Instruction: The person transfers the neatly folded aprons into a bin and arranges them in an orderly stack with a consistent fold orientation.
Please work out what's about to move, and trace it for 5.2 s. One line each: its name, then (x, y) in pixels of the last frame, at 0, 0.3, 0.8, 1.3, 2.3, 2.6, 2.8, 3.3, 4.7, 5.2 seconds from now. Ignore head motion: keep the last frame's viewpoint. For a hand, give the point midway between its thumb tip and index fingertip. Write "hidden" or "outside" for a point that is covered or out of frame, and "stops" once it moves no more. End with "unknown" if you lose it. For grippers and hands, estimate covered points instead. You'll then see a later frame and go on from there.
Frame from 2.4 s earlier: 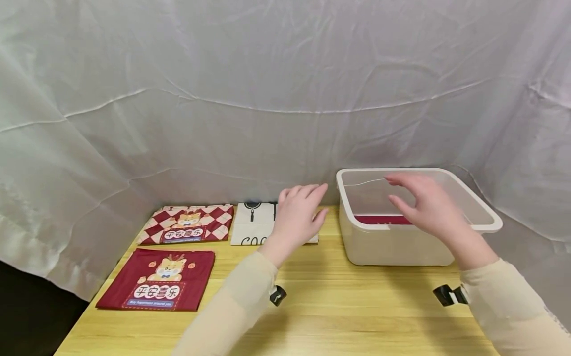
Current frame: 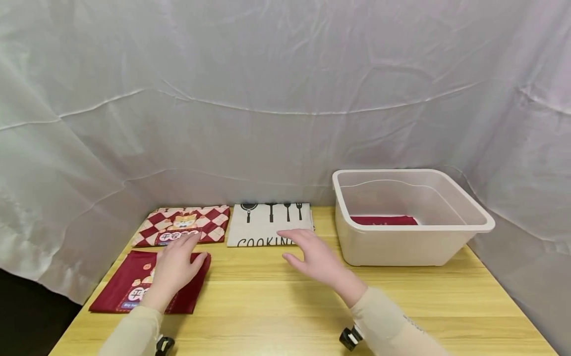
red folded apron with cartoon dog: (154, 281) (154, 281) (155, 281) (159, 281) (214, 279) (223, 280) stops
left hand: (205, 245) (193, 253) (184, 270) (191, 276) (241, 281) (246, 279) (243, 270) (221, 260) (185, 264) (187, 266)
right hand: (282, 243) (279, 245) (275, 252) (272, 255) (273, 257) (276, 258) stops

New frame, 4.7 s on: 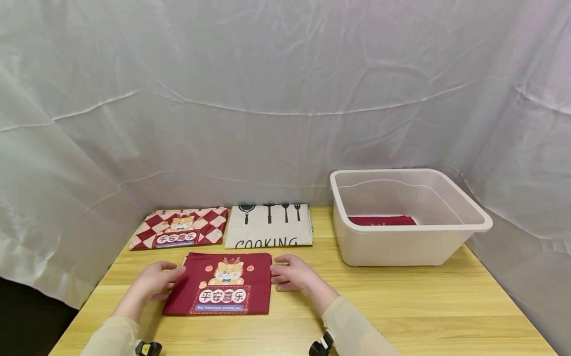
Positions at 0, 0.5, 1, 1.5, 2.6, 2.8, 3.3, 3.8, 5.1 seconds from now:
red folded apron with cartoon dog: (221, 283) (221, 283) (222, 283) (223, 281) (234, 264) (238, 260) (242, 246) (243, 243) (244, 239)
left hand: (182, 267) (184, 268) (185, 268) (186, 270) (192, 254) (193, 250) (195, 234) (196, 233) (196, 227)
right hand: (275, 264) (273, 264) (272, 265) (269, 266) (279, 250) (282, 248) (290, 232) (293, 230) (292, 224)

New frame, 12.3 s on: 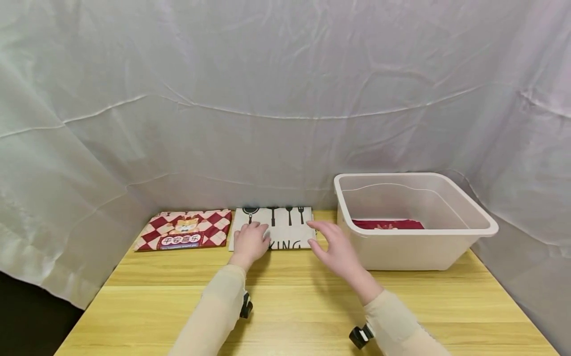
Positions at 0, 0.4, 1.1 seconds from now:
left hand: (270, 232) (269, 241) (270, 255)

